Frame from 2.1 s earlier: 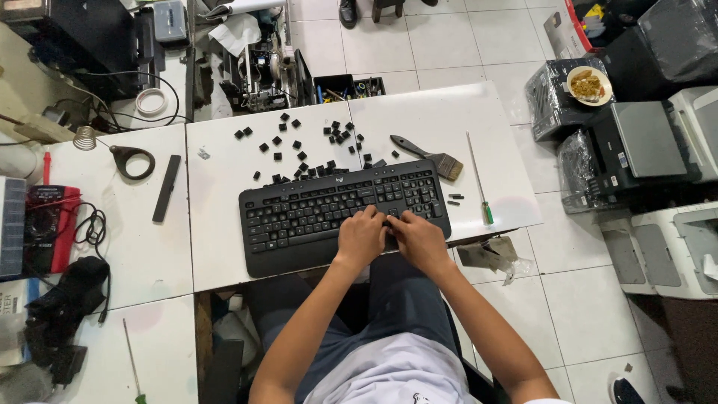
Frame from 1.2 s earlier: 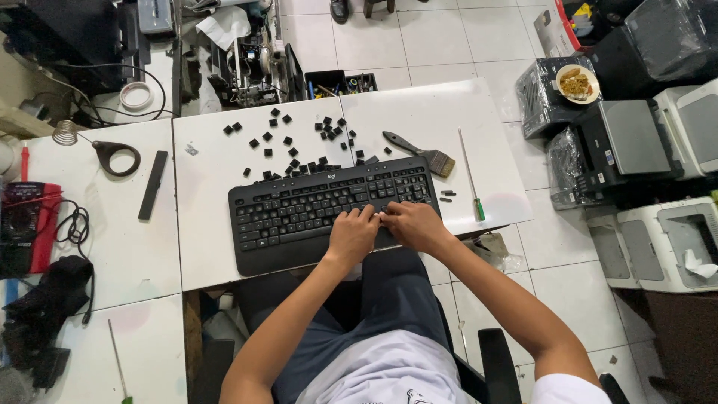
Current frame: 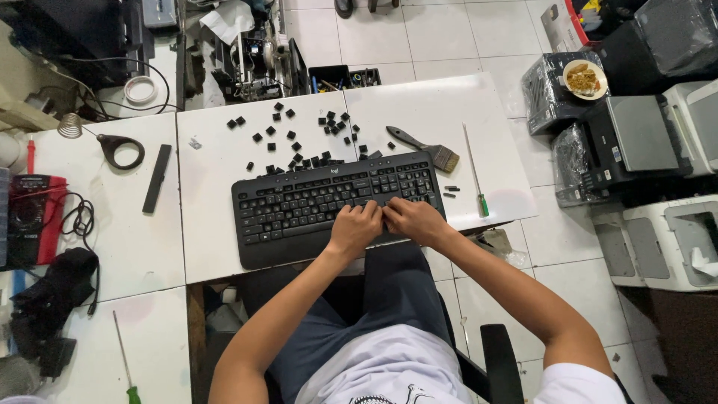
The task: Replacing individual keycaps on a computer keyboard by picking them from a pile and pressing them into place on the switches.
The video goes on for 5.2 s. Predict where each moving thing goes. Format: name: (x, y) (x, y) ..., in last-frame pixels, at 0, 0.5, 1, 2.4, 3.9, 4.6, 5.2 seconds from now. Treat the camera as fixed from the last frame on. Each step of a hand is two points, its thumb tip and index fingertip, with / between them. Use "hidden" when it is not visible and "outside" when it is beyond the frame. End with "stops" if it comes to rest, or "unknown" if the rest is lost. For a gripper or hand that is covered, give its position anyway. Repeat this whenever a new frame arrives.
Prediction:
long green-handled screwdriver: (476, 175) (476, 175) (476, 175) (476, 175) (476, 175) (475, 184) (433, 230)
left hand: (377, 217)/(374, 215) (378, 210)/(377, 205) (378, 220)/(377, 213) (393, 242)/(384, 213) (381, 227)/(381, 216) (378, 232)/(381, 215) (377, 233)/(381, 215)
right hand: (391, 220)/(388, 214) (392, 215)/(388, 206) (388, 221)/(387, 213) (356, 140)/(349, 135) (410, 203)/(409, 198) (484, 203)/(485, 197) (463, 248)/(448, 234)

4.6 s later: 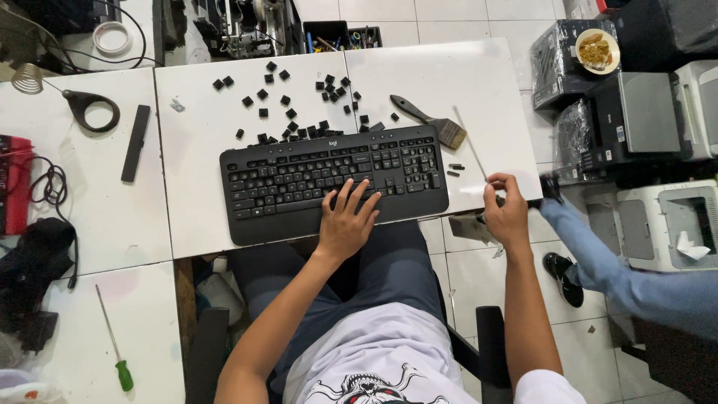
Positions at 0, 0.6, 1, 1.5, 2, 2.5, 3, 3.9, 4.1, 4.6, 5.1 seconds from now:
long green-handled screwdriver: (480, 165) (434, 213) (435, 211) (436, 211) (437, 208) (437, 212) (457, 206) (490, 159) (480, 151) stops
left hand: (376, 212)/(379, 194) (374, 213)/(379, 194) (374, 212)/(381, 192) (376, 209)/(381, 187) (379, 205)/(380, 189) (385, 197)/(380, 192) (390, 197)/(388, 192) (394, 202)/(391, 192) (395, 200)/(393, 189) (392, 199)/(390, 193) (384, 198)/(386, 190)
right hand: (488, 186)/(489, 180) (465, 234)/(450, 218) (458, 229)/(446, 216) (462, 227)/(450, 214) (461, 219)/(450, 211) (455, 226)/(448, 216) (474, 225)/(470, 211) (496, 178)/(497, 173) (484, 170)/(487, 163) (401, 206)/(394, 195) (394, 199)/(391, 190)

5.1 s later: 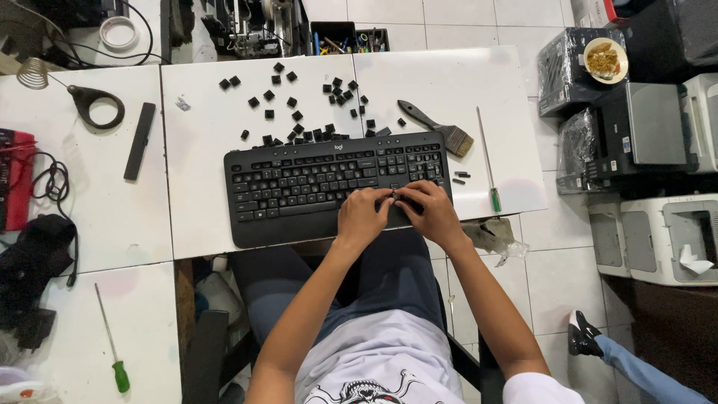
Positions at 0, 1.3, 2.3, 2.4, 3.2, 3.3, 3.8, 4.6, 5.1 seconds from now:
black square keycap: (267, 139) (267, 139) (267, 139) (267, 139) (268, 130) (271, 128) (338, 201) (332, 235) (324, 223)
left hand: (388, 202)/(391, 194) (390, 205)/(392, 201) (303, 175)/(305, 165) (284, 162)/(284, 151) (269, 136)/(269, 135) (272, 130)/(272, 125) (333, 206)/(335, 184) (339, 237)/(344, 228) (319, 227)/(331, 224)
right hand: (399, 203)/(396, 194) (396, 215)/(395, 194) (389, 215)/(398, 195) (390, 215)/(399, 195) (392, 212)/(400, 190) (390, 213)/(397, 192) (351, 225)/(359, 188) (342, 247)/(331, 233) (327, 228)/(323, 215)

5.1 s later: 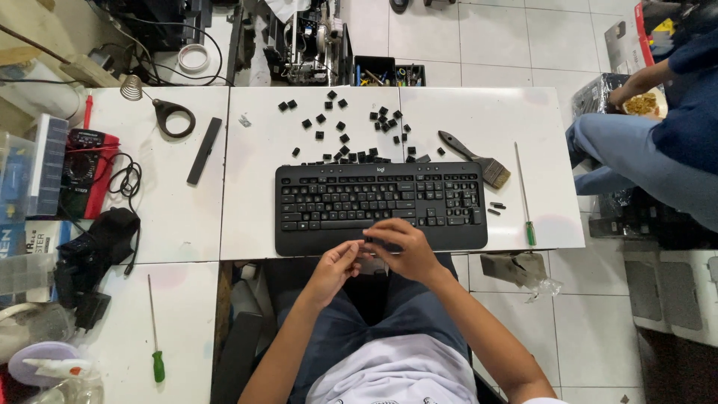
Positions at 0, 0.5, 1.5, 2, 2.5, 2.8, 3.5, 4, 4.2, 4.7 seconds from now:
black square keycap: (367, 240) (357, 206) (355, 203) (353, 204) (354, 201) hidden hidden hidden hidden hidden
left hand: (358, 245)/(368, 243) (348, 248)/(364, 245) (348, 249)/(356, 237) (351, 225)/(347, 210) (354, 231)/(346, 202) stops
right hand: (367, 245)/(365, 233) (357, 209)/(355, 206) (354, 209)/(353, 202) (355, 210)/(354, 208) (355, 202)/(351, 208) (352, 223)/(351, 196) (348, 216)/(351, 196) (353, 206)/(351, 199) (355, 204)/(351, 197) (355, 208)/(353, 208)

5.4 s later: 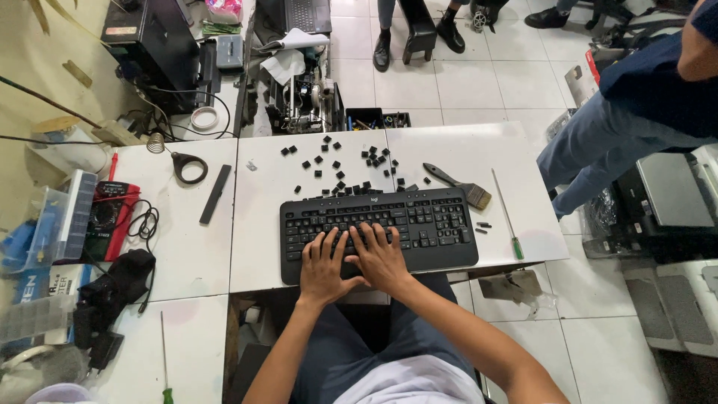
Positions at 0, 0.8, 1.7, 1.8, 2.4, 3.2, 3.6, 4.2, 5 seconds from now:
left hand: (368, 281)/(347, 233) (363, 266)/(347, 234) (362, 265)/(346, 234) (362, 266)/(346, 234) (361, 265)/(346, 233) (363, 268)/(346, 234) (363, 272)/(346, 235) (362, 269)/(345, 233) (360, 266)/(342, 233)
right hand: (345, 257)/(351, 228) (357, 239)/(354, 232) (357, 240)/(354, 235) (356, 238)/(354, 236) (360, 241)/(354, 234) (342, 257)/(352, 230) (342, 256)/(350, 227) (355, 236)/(354, 230) (383, 225)/(372, 220)

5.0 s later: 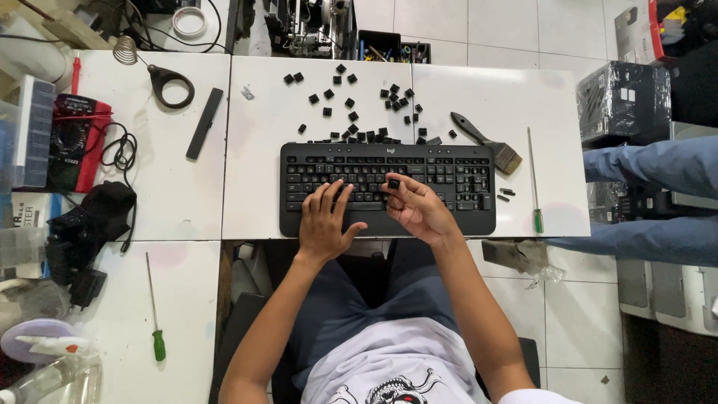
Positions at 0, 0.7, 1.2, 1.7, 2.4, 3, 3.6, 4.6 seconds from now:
black square keycap: (393, 184) (365, 186) stops
right hand: (400, 184)/(387, 176) (369, 189)/(363, 182) (367, 190)/(363, 184) (366, 193)/(365, 193) (368, 195)/(367, 195) (365, 193)/(359, 186) stops

